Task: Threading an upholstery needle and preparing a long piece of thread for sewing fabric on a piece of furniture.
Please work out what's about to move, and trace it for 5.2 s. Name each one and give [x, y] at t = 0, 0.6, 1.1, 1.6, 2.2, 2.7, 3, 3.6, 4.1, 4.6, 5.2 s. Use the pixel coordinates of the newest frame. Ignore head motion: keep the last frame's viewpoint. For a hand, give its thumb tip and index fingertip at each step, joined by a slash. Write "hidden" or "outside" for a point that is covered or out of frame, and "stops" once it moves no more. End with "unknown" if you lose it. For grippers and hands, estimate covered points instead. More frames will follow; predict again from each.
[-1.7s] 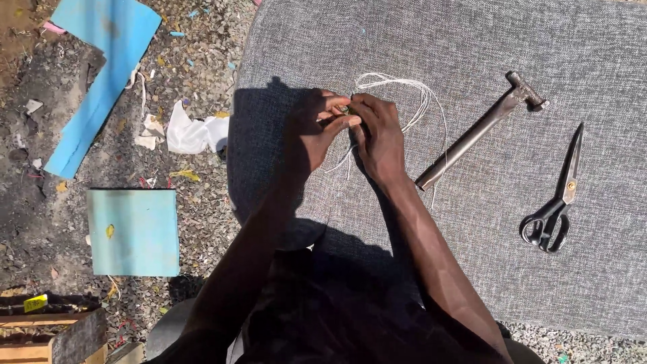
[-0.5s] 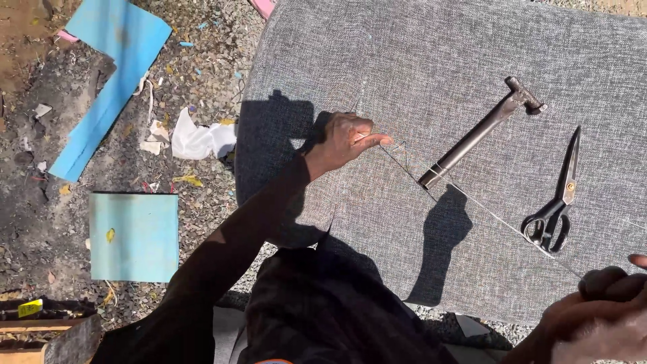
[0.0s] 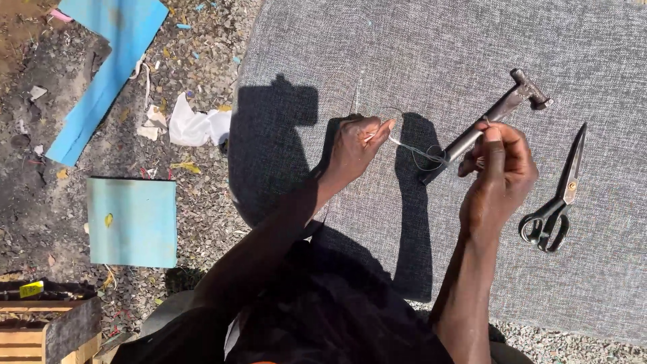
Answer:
curved metal upholstery needle: [481, 117] [367, 71] [366, 71] [361, 69] [356, 77] [360, 83] [355, 86] [401, 190] [639, 251] [416, 119] [364, 73]
long white thread: [423, 155] [432, 133] [410, 146] [414, 145] [422, 126] [410, 169] [398, 172] [361, 113] [478, 224] [399, 166] [398, 159]
left hand: [386, 129]/[374, 142] [390, 131]/[378, 140] [391, 133]/[382, 138] [394, 130]/[376, 143] [396, 188]/[398, 157] [354, 117]/[350, 96] [352, 101]/[353, 101] [364, 172]/[383, 189] [397, 164]/[372, 159] [381, 146]/[356, 163] [384, 139]/[358, 159]
right hand: [497, 133]/[487, 131] [390, 67]/[383, 63] [382, 64]/[372, 68] [367, 61]/[362, 64] [362, 69]/[364, 73] [364, 74]/[367, 72] [364, 81]/[367, 61] [416, 216]/[403, 217] outside/[615, 293] [443, 127]/[427, 124] [381, 66]/[371, 67]

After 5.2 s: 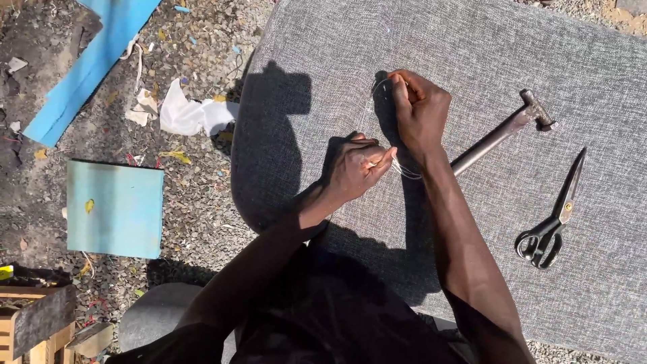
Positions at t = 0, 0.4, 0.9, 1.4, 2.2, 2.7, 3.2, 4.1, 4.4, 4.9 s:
curved metal upholstery needle: [379, 83] [379, 83] [378, 85] [376, 86] [371, 96] [371, 96] [366, 107] [346, 145] [339, 160] [359, 183]
long white thread: [407, 173] [410, 175] [420, 168] [420, 161] [417, 153] [389, 164] [374, 156] [423, 128] [396, 139] [365, 129]
left hand: [395, 153]/[367, 170] [395, 151]/[368, 169] [392, 152]/[372, 170] [391, 153]/[373, 169] [409, 186]/[390, 187] [356, 192]/[364, 185] [365, 160]/[365, 150] [368, 120]/[368, 126] [345, 164]/[335, 176] [336, 163]/[346, 174]
right hand: [398, 78]/[387, 77] [399, 78]/[388, 78] [388, 73]/[388, 85] [387, 82]/[385, 84] [379, 92]/[381, 92] [375, 85]/[378, 100] [374, 109]/[381, 108] [465, 168]/[465, 163] [391, 186]/[396, 164] [376, 199]/[362, 197]

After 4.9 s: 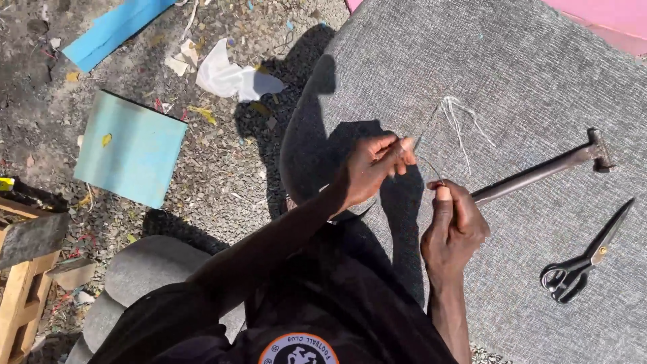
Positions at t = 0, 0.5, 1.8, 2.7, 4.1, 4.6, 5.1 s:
curved metal upholstery needle: [432, 168] hidden [453, 94] [441, 91] [435, 96] [430, 118] [519, 222]
long white thread: [453, 116] [473, 215] [479, 178] [467, 171] [423, 157] [422, 161] [448, 120]
left hand: [409, 145]/[413, 159] [462, 194]/[443, 184] [448, 160]/[417, 171] [444, 167]/[421, 171] [424, 125]/[430, 113] [415, 125]/[418, 132] [483, 182]/[490, 180]
right hand: [446, 187]/[430, 183] outside [476, 105]/[466, 99] [450, 84]/[445, 90] [440, 94]/[445, 88] [449, 118]/[450, 87] [540, 238]/[517, 236]

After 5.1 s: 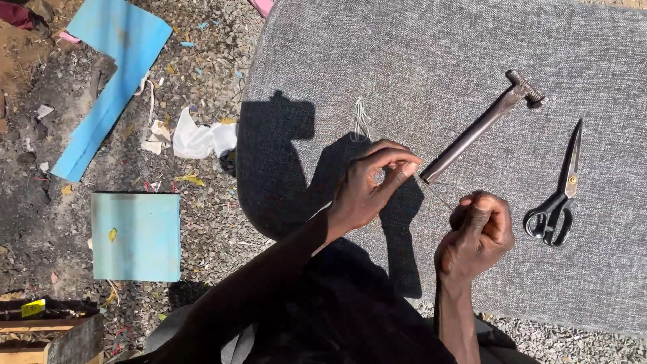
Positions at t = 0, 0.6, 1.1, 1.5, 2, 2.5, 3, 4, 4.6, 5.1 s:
curved metal upholstery needle: [463, 190] [616, 201] [386, 104] [365, 100] [366, 99] [359, 109] [356, 114] [334, 152] [499, 173] outside
long white thread: [361, 121] [472, 196] [396, 168] [391, 167] [397, 167] [410, 159] [402, 168] [415, 145] [415, 178] [489, 209]
left hand: [409, 166]/[419, 162] [383, 155]/[378, 158] [369, 137]/[364, 126] [350, 115]/[347, 111] [352, 114]/[348, 113] [351, 117]/[349, 113] [349, 116]/[348, 113] [329, 142]/[333, 152] [402, 175]/[397, 171] [392, 160]/[365, 157]
right hand: [485, 199]/[467, 204] outside/[616, 254] [407, 110]/[398, 101] [375, 93]/[370, 93] [376, 90]/[370, 94] [365, 100]/[363, 103] [360, 111]/[365, 107] [345, 165]/[337, 157] [514, 196]/[493, 188] outside

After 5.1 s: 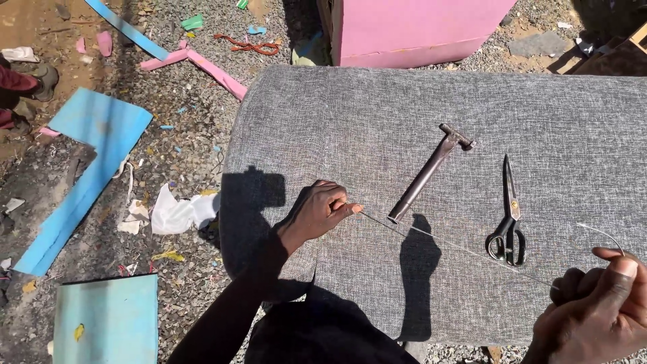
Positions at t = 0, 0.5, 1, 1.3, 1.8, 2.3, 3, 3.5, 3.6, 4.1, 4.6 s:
curved metal upholstery needle: [605, 233] [586, 237] [450, 177] [326, 169] [327, 169] [324, 168] [320, 177] [320, 179] [323, 177] [325, 177] [319, 209]
long white thread: [445, 242] [439, 244] [388, 225] [415, 252] [408, 244] [361, 210] [374, 221] [376, 221] [379, 221] [371, 219] [371, 222]
left hand: [358, 210]/[335, 211] [347, 211]/[339, 210] [315, 189]/[317, 182] [316, 188]/[314, 186] [314, 188]/[311, 189] [315, 187]/[312, 187] [314, 189]/[313, 186] [314, 191]/[315, 188] [315, 195]/[319, 193] [328, 207]/[323, 201] [310, 225]/[317, 239]
right hand: [629, 261]/[595, 258] [605, 257]/[577, 249] [460, 189]/[447, 180] [346, 167]/[337, 166] [345, 167]/[336, 167] [336, 163]/[329, 168] [323, 171]/[319, 173] [324, 175]/[323, 173] [330, 173]/[328, 171] [326, 175]/[323, 169] [324, 241]/[315, 226]

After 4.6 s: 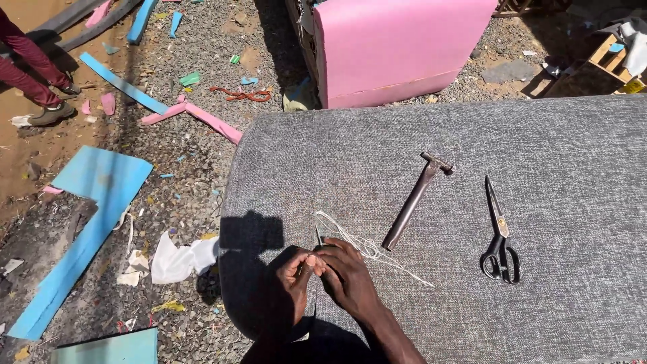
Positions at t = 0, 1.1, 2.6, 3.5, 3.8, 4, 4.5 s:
curved metal upholstery needle: [318, 240] [531, 280] hidden [323, 208] [322, 208] [321, 208] [326, 212]
long white thread: [369, 249] [428, 283] hidden [368, 263] [369, 263] [373, 264] [381, 272]
left hand: [310, 256]/[319, 270] [362, 251]/[346, 255] [314, 229]/[311, 218] [315, 223]/[315, 219] stops
right hand: [325, 270]/[315, 257] [555, 293]/[535, 291] unknown

